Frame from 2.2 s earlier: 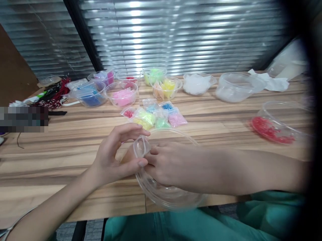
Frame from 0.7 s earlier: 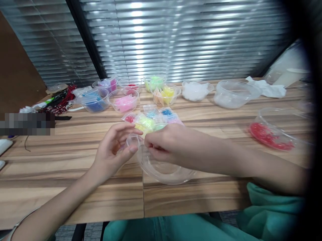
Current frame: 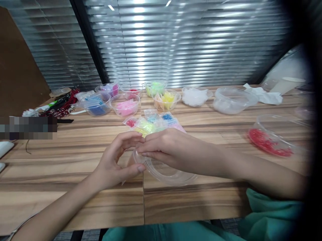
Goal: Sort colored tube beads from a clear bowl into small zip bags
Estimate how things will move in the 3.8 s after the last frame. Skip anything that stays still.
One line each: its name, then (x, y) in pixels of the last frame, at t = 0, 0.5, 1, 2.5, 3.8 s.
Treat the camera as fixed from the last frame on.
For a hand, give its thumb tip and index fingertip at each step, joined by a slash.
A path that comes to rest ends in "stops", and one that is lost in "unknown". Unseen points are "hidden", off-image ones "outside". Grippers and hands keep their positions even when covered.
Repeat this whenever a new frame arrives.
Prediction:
zip bag of pale orange beads: (132, 161) (108, 130) (113, 132) hidden hidden
zip bag of yellow beads: (145, 128) (145, 128) (143, 131) (143, 121) (125, 146)
left hand: (142, 166)/(140, 137) (117, 128)/(105, 116) (124, 132)/(116, 120) (139, 137)/(131, 116) (119, 145)/(127, 122)
right hand: (141, 155)/(142, 164) (156, 121)/(146, 125) (157, 125)/(157, 132) (148, 119)/(149, 121) (165, 161)/(151, 174)

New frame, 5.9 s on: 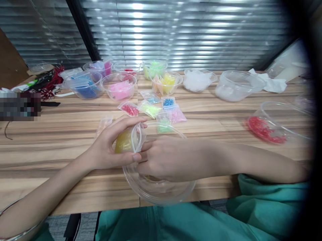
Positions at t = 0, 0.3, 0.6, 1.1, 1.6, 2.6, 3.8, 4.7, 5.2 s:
empty clear plastic bowl: (159, 167) (159, 167) (159, 167) (159, 167) (159, 167) (159, 167) (166, 179) stops
zip bag of yellow beads: (128, 141) (127, 140) (126, 144) (128, 146) (128, 145) (126, 145) hidden (121, 126) (121, 126)
left hand: (139, 159)/(146, 119) (138, 158)/(143, 120) (136, 161)/(143, 126) (136, 165)/(144, 130) (137, 155)/(145, 124) (144, 156)/(147, 123) unknown
right hand: (147, 173)/(151, 176) (152, 139)/(153, 145) (152, 132)/(143, 144) (141, 139)/(138, 147) (208, 149)/(207, 155) (148, 137)/(145, 141) (144, 188)/(139, 181) (173, 104)/(172, 109) (170, 108)/(169, 105)

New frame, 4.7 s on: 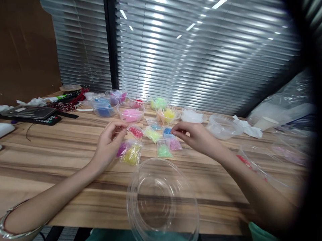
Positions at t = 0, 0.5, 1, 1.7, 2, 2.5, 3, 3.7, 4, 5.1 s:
empty clear plastic bowl: (161, 203) (161, 203) (161, 184) (105, 122) (107, 121) (107, 121) (107, 121) (107, 121) (102, 121) (227, 122)
zip bag of yellow beads: (132, 154) (132, 154) (132, 154) (128, 159) (129, 160) (129, 166) (129, 167) (126, 170) stops
zip bag of purple beads: (122, 149) (122, 149) (122, 149) (122, 149) (122, 149) (122, 149) (122, 149) (123, 150) (128, 144) (130, 147)
left hand: (127, 129)/(126, 127) (135, 190)/(150, 168) (140, 188)/(135, 164) (108, 127)/(113, 121) (127, 142)/(133, 137) (133, 152)/(136, 144) (132, 152)/(137, 143) (132, 137)/(131, 136) (133, 140)/(132, 142) (131, 139)/(127, 143)
right hand: (173, 134)/(172, 137) (169, 136)/(169, 133) (170, 133)/(170, 130) (139, 146)/(138, 145) (140, 147)/(140, 146) (134, 147)/(135, 144) (133, 146)/(134, 142) (137, 122)/(129, 124) (117, 126)/(107, 121) (232, 119)/(233, 116)

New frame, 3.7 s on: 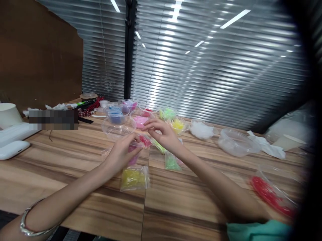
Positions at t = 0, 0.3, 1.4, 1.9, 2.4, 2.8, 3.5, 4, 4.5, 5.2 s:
empty clear plastic bowl: (119, 128) (114, 127) (241, 137) (239, 141) stops
clear bowl of red beads: (278, 193) (278, 193) (278, 193) (278, 193) (236, 191) (178, 183) (173, 186) stops
zip bag of yellow beads: (135, 178) (135, 178) (135, 178) (135, 178) (135, 178) (135, 178) (135, 178) (128, 159) (129, 156) (129, 156)
zip bag of red beads: (144, 141) (144, 141) (144, 141) (144, 141) (144, 141) (144, 141) (144, 139) (144, 136) (150, 135) (151, 136)
zip bag of purple beads: (133, 157) (140, 151) (140, 155) (141, 152) (141, 150) (132, 146) (134, 150) (129, 144) (127, 142) (127, 142)
left hand: (140, 145)/(140, 143) (143, 148)/(141, 150) (140, 146)/(136, 150) (139, 144)/(140, 143) (137, 142)/(139, 142) (128, 139)/(131, 137) (136, 150)/(137, 140) (127, 159)/(135, 151) (136, 139)/(137, 130) (143, 143)/(141, 128)
right hand: (147, 130)/(140, 132) (127, 133)/(119, 127) (247, 134)/(248, 131) (281, 153)/(278, 151) (249, 185)/(239, 169) (190, 169)/(182, 155) (140, 139)/(138, 133) (139, 139)/(138, 134) (148, 136)/(146, 126) (146, 139)/(144, 124)

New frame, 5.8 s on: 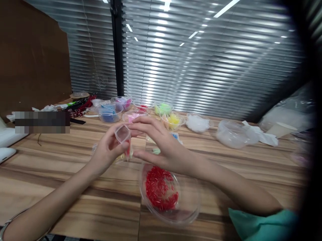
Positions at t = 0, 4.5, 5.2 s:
zip bag of red beads: (124, 140) (158, 188) (158, 182)
left hand: (127, 142)/(128, 126) (156, 214)/(160, 160) (156, 203)/(159, 158)
right hand: (136, 152)/(129, 133) (170, 170)/(158, 187) (168, 180)/(159, 189)

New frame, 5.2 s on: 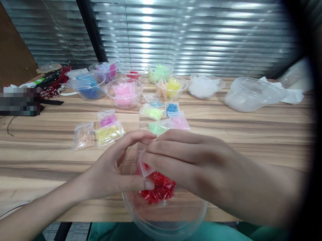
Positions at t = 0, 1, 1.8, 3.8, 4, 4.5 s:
zip bag of red beads: (146, 167) (146, 166) (146, 169) (142, 152) (141, 152) (145, 155)
left hand: (148, 185)/(150, 136) (148, 184)/(154, 138) (152, 189)/(157, 147) (148, 180)/(149, 132) (145, 177)/(148, 132) (143, 177)/(146, 134)
right hand: (160, 164)/(151, 172) (152, 159)/(142, 172) (152, 159)/(132, 175) (165, 184)/(165, 195) (161, 158)/(162, 176) (169, 147)/(167, 163)

